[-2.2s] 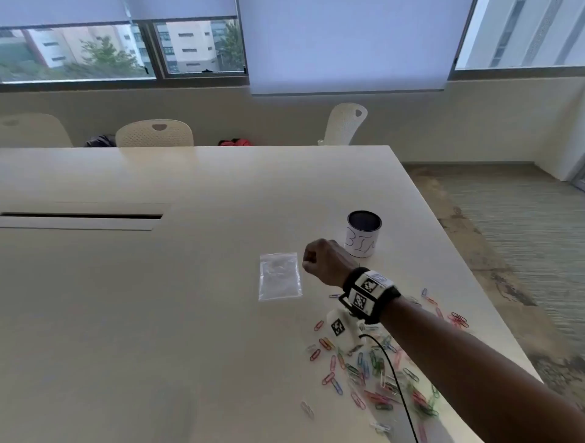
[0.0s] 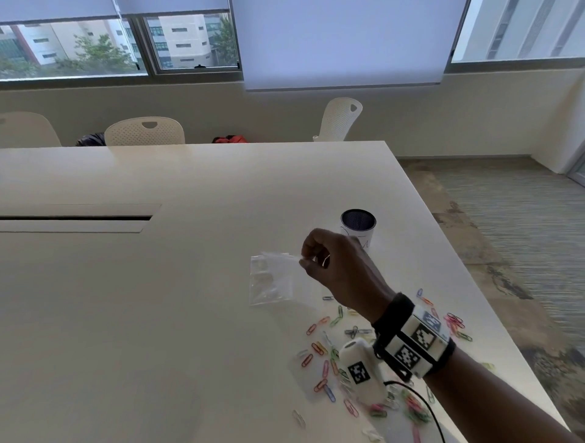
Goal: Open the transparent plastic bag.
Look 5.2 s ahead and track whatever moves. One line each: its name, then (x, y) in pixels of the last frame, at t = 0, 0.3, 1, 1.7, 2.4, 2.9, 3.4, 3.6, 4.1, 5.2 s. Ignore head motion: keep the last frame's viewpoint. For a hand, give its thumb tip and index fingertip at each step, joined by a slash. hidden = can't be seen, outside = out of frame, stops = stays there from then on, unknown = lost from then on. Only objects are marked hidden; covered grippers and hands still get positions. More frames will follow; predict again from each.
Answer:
transparent plastic zip bag: hidden hidden hidden (292, 312) (290, 318) (289, 295) (310, 294) (320, 293) (310, 312) (312, 317)

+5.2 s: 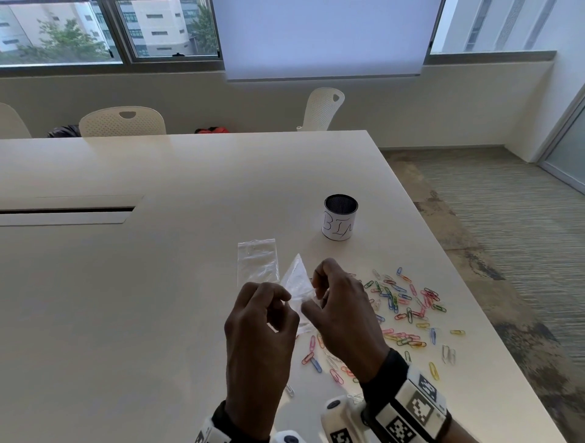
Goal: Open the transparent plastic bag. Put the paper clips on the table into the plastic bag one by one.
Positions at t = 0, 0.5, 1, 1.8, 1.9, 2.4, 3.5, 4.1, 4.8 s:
transparent plastic zip bag: (298, 290) (296, 309) (295, 312) (286, 307) (286, 303) (261, 317) (257, 318) (267, 306) (279, 289)
left hand: (292, 316)/(290, 304) (315, 364)/(286, 266) (303, 342)/(289, 271) (307, 328)/(287, 287) (304, 327)/(287, 289) (268, 340)/(253, 304) (264, 341)/(253, 306) (273, 326)/(263, 294) (286, 310)/(278, 280)
right hand: (300, 297)/(313, 288) (309, 284)/(312, 280) (295, 306)/(287, 278) (283, 342)/(288, 318) (288, 335)/(289, 326) (302, 355)/(296, 350) (311, 336)/(298, 331) (316, 315)/(314, 314) (283, 275)/(281, 271)

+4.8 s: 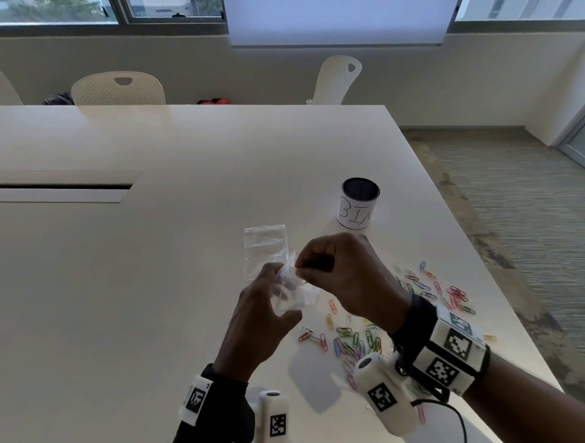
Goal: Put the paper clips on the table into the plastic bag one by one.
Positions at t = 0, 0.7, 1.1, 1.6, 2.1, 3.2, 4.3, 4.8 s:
transparent plastic zip bag: (292, 287) (292, 289) (294, 287) (293, 284) (299, 296) (315, 293) (282, 282) (294, 278)
small bunch of dark paper clips: hidden hidden hidden (348, 290) (345, 301) (323, 276) hidden hidden
left hand: (300, 311)/(292, 276) (296, 312)/(288, 279) (301, 309)/(290, 277) (299, 306)/(290, 273) (308, 319)/(296, 286) (331, 315)/(315, 282) (289, 303)/(279, 268) (299, 300)/(290, 264)
right hand: (299, 274)/(298, 270) (366, 259)/(352, 254) (348, 262)/(335, 261) (351, 310)/(338, 288) (353, 297)/(350, 301) (327, 281)/(319, 272) (306, 343)/(301, 334) (338, 339)/(317, 326)

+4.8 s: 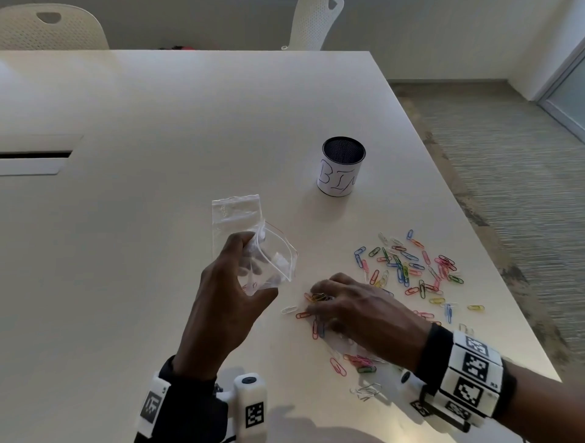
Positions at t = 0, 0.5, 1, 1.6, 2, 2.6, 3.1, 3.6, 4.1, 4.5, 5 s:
transparent plastic zip bag: (269, 260) (282, 274) (294, 280) (288, 285) (293, 279) (301, 278) (307, 281) (309, 278) (299, 281) (267, 284) (259, 290)
bunch of green and yellow paper clips: (320, 298) (330, 285) (342, 270) hidden hidden hidden hidden hidden hidden hidden hidden
bunch of yellow and blue paper clips: hidden hidden hidden hidden (395, 258) (377, 266) (372, 270) (337, 273) hidden hidden hidden
left hand: (276, 285)/(263, 245) (292, 298)/(277, 258) (302, 303)/(288, 263) (303, 307)/(299, 264) (304, 303)/(296, 262) (312, 303)/(306, 263) (316, 304)/(312, 263) (318, 302)/(312, 264) (309, 302)/(304, 264) (277, 307)/(267, 267) (270, 312)/(259, 274)
right hand: (321, 323)/(297, 310) (322, 306)/(317, 307) (341, 265)/(336, 256) (294, 272)/(284, 279) (390, 242)/(395, 219) (365, 286)/(366, 256) (377, 268)/(371, 268) (328, 256)/(327, 247) (308, 262)/(303, 262) (306, 299)/(294, 288) (316, 361)/(299, 333)

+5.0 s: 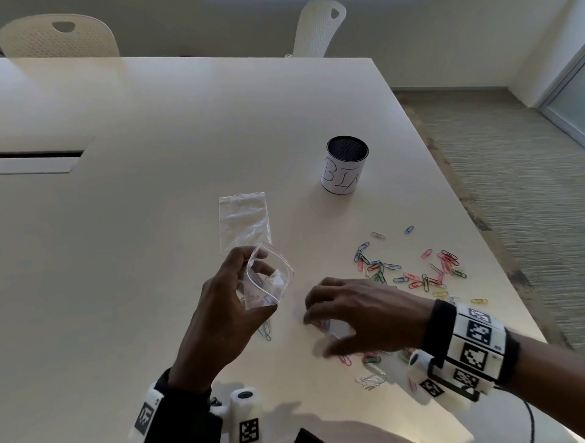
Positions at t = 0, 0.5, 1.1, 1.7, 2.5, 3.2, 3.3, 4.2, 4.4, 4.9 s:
transparent plastic zip bag: (266, 279) (292, 279) (304, 275) (302, 278) (303, 277) (289, 279) (299, 279) (319, 274) stops
bunch of mixed-colour paper clips: hidden (348, 304) (356, 305) (317, 269) hidden hidden hidden hidden hidden hidden
left hand: (276, 300)/(266, 263) (309, 300)/(291, 262) (319, 297)/(304, 258) (318, 296)/(304, 257) (318, 299)/(308, 265) (299, 300)/(295, 265) (308, 301)/(306, 266) (324, 299)/(325, 260) (327, 298)/(325, 261) (331, 296)/(326, 259)
right hand: (321, 348)/(304, 323) (358, 354)/(322, 314) (357, 300)/(347, 298) (304, 263)/(295, 258) (326, 252)/(327, 236) (343, 319)/(343, 325) (360, 293)/(357, 293) (356, 306)/(350, 268) (343, 313)/(335, 272) (360, 277)/(354, 286)

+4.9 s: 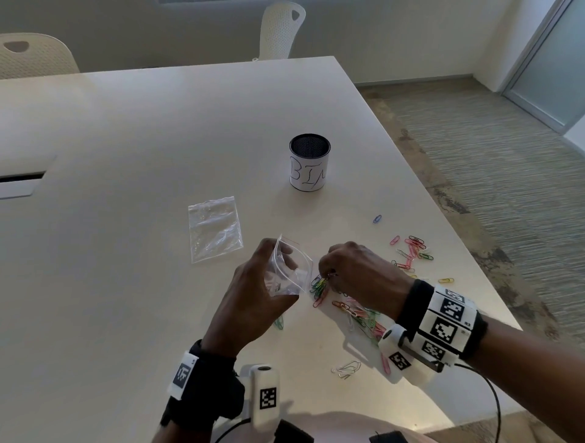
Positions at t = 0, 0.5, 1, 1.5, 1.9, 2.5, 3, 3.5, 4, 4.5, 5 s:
bunch of blue and dark paper clips: (325, 278) (324, 245) (289, 254) hidden hidden hidden hidden hidden hidden hidden hidden
bunch of red and pink paper clips: hidden hidden hidden hidden (396, 248) (396, 248) (393, 246) (375, 241) (362, 253) (296, 206) (255, 242)
right hand: (329, 270)/(325, 279) (321, 240)/(317, 230) (281, 257)/(275, 256) (303, 244)/(301, 243) (412, 229)/(411, 221) (410, 248)/(409, 243) (391, 238)/(380, 236) (372, 246)/(363, 234) (372, 266)/(366, 267) (336, 251)/(333, 243) (292, 258)/(287, 255)

